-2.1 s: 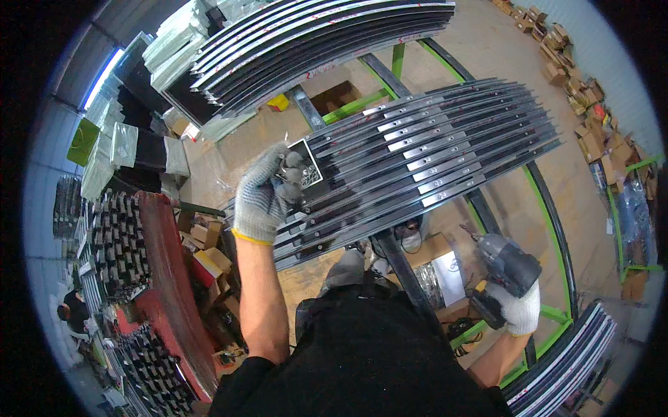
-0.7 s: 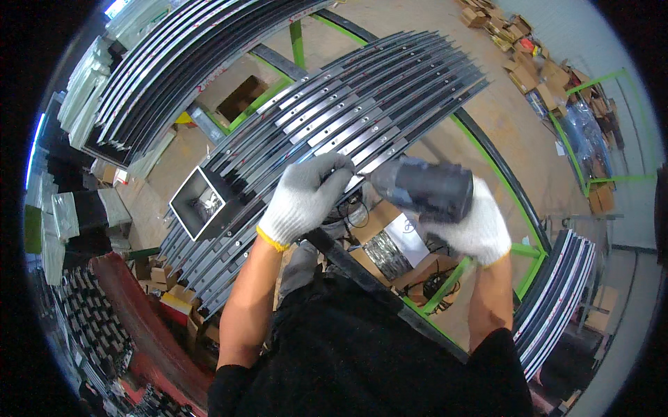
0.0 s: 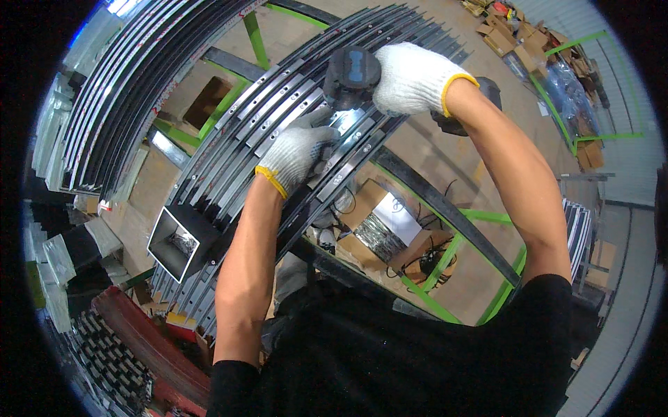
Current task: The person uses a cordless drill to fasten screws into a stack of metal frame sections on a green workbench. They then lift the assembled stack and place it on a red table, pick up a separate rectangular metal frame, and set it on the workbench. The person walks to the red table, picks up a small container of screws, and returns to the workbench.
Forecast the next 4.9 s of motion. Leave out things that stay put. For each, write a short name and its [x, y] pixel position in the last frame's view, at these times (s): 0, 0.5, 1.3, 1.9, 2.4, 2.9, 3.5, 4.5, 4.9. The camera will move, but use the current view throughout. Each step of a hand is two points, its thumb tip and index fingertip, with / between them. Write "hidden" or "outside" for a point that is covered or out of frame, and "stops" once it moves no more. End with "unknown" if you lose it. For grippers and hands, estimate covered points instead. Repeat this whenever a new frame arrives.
cordless drill: [352, 76] [349, 78] [350, 78] [350, 82] [372, 69] [416, 198] [415, 256] [406, 245] [358, 130]
left hand: [335, 133]/[333, 118] [339, 131]/[334, 119] [347, 59]/[346, 65] [353, 56]/[349, 62] [273, 149]/[282, 141] [283, 188]/[291, 188] [302, 228]/[304, 213] [303, 218]/[305, 208] [297, 172]/[305, 154]
right hand: [389, 95]/[389, 85] [386, 94]/[385, 85] [379, 89]/[381, 80] [380, 90]/[379, 81] [409, 85]/[406, 77] [409, 241]/[410, 192] [394, 294]/[398, 255] [390, 276]/[392, 240] [382, 159]/[382, 148]

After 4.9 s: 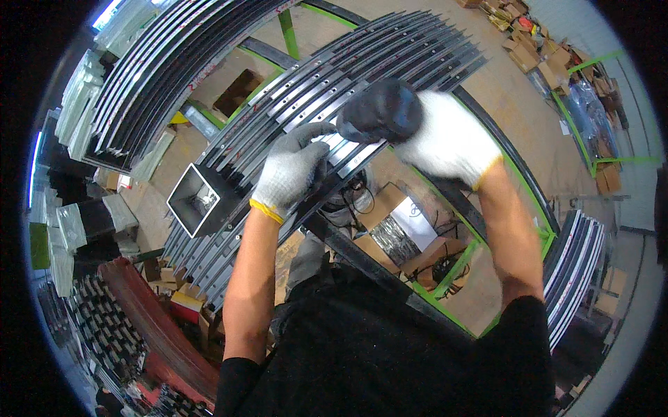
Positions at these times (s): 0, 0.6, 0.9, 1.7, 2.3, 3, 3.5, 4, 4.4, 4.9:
cordless drill: [381, 112] [342, 91] [336, 93] [339, 94] [343, 97] [428, 182] [410, 193] [412, 186] [392, 112] [333, 81]
left hand: [322, 149]/[330, 135] [325, 140]/[331, 135] [312, 112]/[323, 118] [322, 75]/[330, 82] [291, 116]/[298, 117] [317, 177]/[324, 166] [318, 183]/[322, 174] [325, 177]/[328, 176] [322, 140]/[329, 132] [316, 136]/[320, 122]
right hand: [401, 137]/[402, 130] [377, 105]/[380, 98] [370, 104]/[374, 97] [367, 101]/[372, 96] [377, 104]/[379, 100] [421, 219]/[421, 179] [406, 231]/[409, 187] [410, 221]/[408, 182] [412, 148]/[405, 122] [363, 90]/[369, 87]

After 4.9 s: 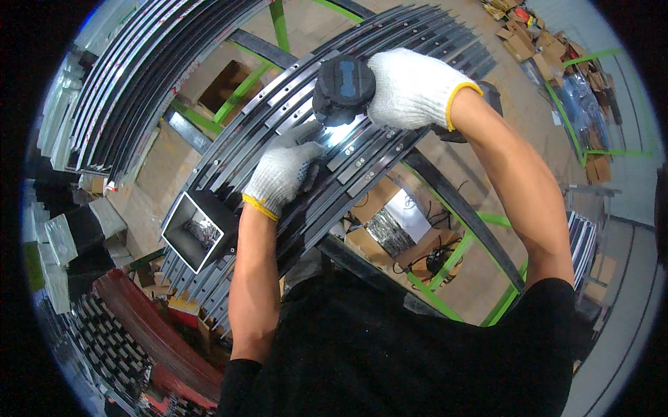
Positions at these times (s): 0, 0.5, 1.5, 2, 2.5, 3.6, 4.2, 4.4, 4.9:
cordless drill: [343, 89] [334, 92] [338, 94] [392, 97] [442, 212] [359, 103] [325, 88] [321, 90] [319, 90]
left hand: [321, 148]/[323, 129] [314, 136]/[315, 120] [324, 80]/[328, 85] [287, 169]/[293, 154] [310, 174]/[321, 166] [300, 142]/[307, 125] [311, 145]/[309, 129] [309, 145]/[309, 131] [289, 74]/[295, 76]
right hand: [380, 103]/[384, 96] [374, 104]/[377, 97] [371, 101]/[372, 93] [424, 116]/[419, 94] [436, 249]/[440, 206] [383, 141]/[388, 121] [361, 103]/[366, 96] [359, 106]/[364, 99] [344, 104]/[352, 99]

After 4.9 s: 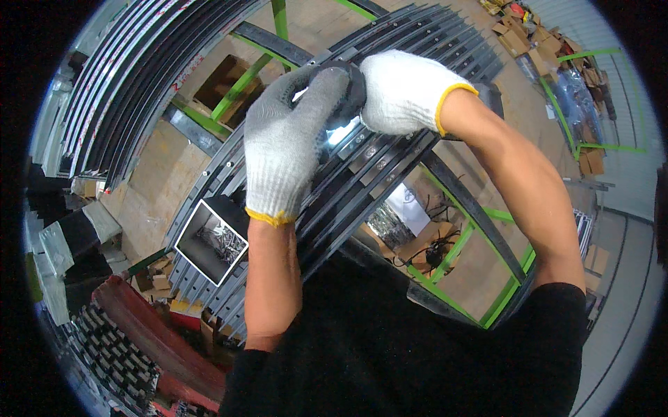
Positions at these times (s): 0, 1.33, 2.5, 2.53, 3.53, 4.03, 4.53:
cordless drill: [348, 92] [441, 127] [431, 150] [425, 144] [322, 79] stops
left hand: [322, 74]/[321, 75] [313, 145]/[323, 139] [336, 147]/[342, 144] [333, 144]/[339, 139] [308, 117]/[311, 113] [303, 81]/[305, 62] [290, 65]/[299, 70]
right hand: [372, 108]/[377, 101] [446, 168]/[430, 122] [434, 190]/[421, 144] [431, 183]/[418, 138] [362, 94]/[364, 88] [358, 88]/[362, 83] [362, 86]/[365, 83]

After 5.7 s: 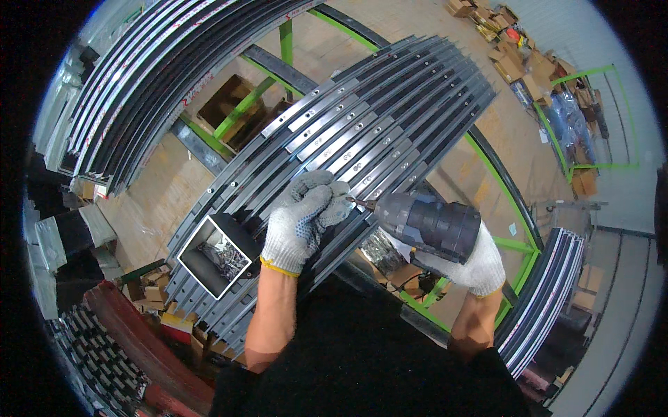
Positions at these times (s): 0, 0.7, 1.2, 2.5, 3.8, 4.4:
cordless drill: [432, 225] [429, 235] [431, 201] [303, 97] [336, 91] [442, 216]
handful of small screws: [344, 198] [341, 220] hidden hidden hidden hidden
left hand: [322, 186]/[328, 176] [334, 207]/[342, 210] [344, 183]/[344, 183] [283, 106]/[286, 109] [290, 162]/[290, 145] [316, 170]/[325, 178]
right hand: [420, 259]/[420, 221] [417, 268]/[414, 234] [428, 231]/[422, 198] [344, 108]/[351, 103] [377, 106]/[373, 96] [430, 251]/[435, 211]

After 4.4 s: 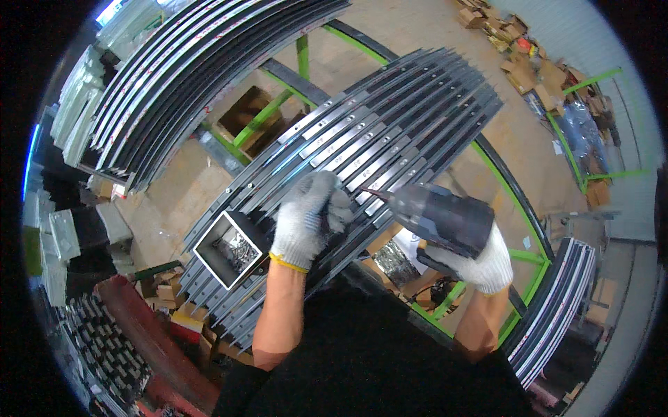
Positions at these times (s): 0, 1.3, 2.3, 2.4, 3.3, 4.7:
cordless drill: [445, 219] [488, 273] [484, 269] [483, 270] [443, 291] [367, 98]
left hand: [327, 175]/[335, 182] [220, 235]/[220, 224] [202, 239]/[208, 223] [209, 249]/[215, 231] [344, 271]/[349, 261] [333, 148]/[333, 129]
right hand: [433, 253]/[438, 213] [470, 293]/[472, 271] [467, 288]/[470, 272] [465, 289]/[469, 273] [429, 314]/[431, 301] [399, 121]/[401, 109]

